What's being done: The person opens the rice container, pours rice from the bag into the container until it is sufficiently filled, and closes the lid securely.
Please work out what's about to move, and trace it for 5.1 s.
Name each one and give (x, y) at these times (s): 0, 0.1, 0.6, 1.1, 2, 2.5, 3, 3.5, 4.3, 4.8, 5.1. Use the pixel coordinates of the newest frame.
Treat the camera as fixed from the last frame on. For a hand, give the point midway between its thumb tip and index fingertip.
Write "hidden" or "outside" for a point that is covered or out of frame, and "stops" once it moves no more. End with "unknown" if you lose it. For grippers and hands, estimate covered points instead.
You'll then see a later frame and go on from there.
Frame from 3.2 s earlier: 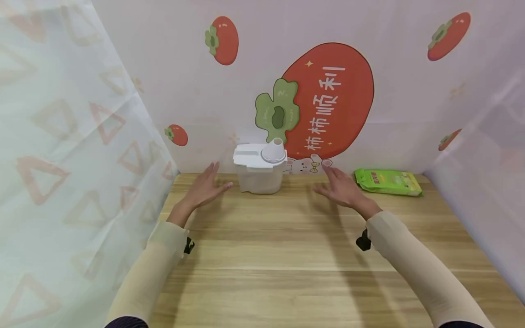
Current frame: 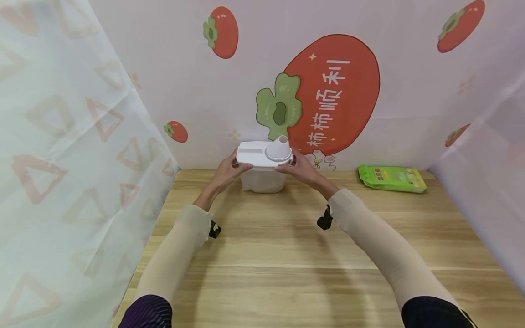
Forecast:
clear plastic rice container with white lid: (264, 166) (265, 166) (269, 171) (272, 180) (274, 187) stops
left hand: (248, 154) (248, 155) (252, 159) (256, 170) (255, 178) (256, 179) (256, 172) (264, 174) unknown
right hand: (279, 157) (280, 158) (284, 162) (290, 173) (292, 179) (294, 179) (299, 179) stops

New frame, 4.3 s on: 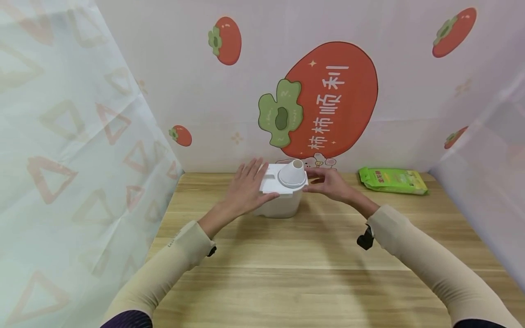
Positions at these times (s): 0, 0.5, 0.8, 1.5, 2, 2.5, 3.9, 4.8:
right hand: (303, 180) (303, 181) (303, 181) (305, 181) (308, 179) (309, 180) (297, 179) (300, 170)

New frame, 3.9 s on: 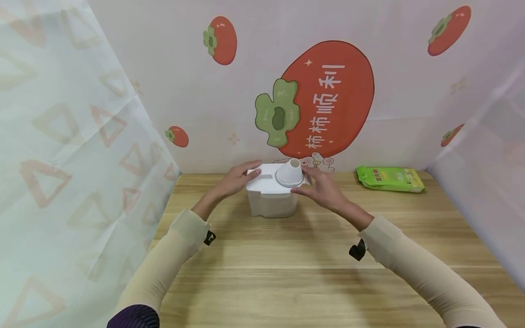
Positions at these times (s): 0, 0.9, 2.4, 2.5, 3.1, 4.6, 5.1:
clear plastic rice container with white lid: (273, 190) (274, 188) (275, 187) (274, 187) (277, 186) (283, 186) (282, 186)
left hand: (261, 167) (261, 170) (263, 167) (264, 168) (265, 172) (275, 168) (273, 169)

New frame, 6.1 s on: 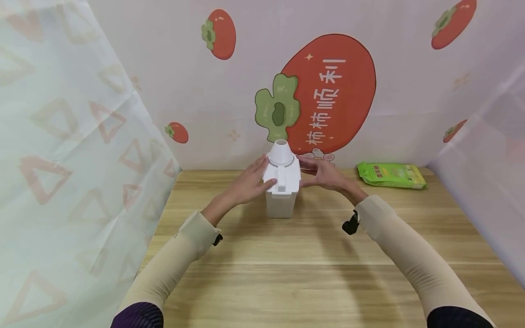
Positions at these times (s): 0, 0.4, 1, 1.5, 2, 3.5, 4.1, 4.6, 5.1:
right hand: (297, 171) (297, 172) (298, 172) (297, 172) (300, 171) (302, 171) (299, 174) (293, 181) (282, 183)

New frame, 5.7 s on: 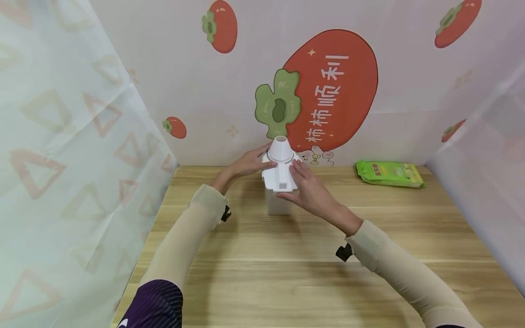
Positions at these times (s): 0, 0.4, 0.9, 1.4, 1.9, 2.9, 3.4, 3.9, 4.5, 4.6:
left hand: (276, 151) (275, 152) (271, 156) (271, 155) (273, 156) (270, 161) stops
right hand: (285, 182) (290, 181) (296, 179) (295, 173) (295, 176) (302, 168) (303, 163) stops

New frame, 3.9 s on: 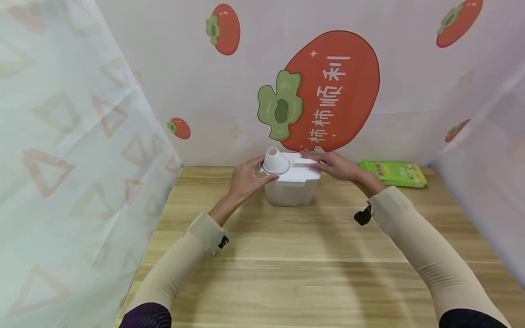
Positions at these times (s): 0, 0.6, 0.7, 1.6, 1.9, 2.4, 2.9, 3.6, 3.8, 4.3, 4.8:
right hand: (306, 161) (305, 162) (306, 162) (320, 168) (319, 169) (317, 169) (319, 171) (319, 171) (318, 171) (318, 171) (325, 168)

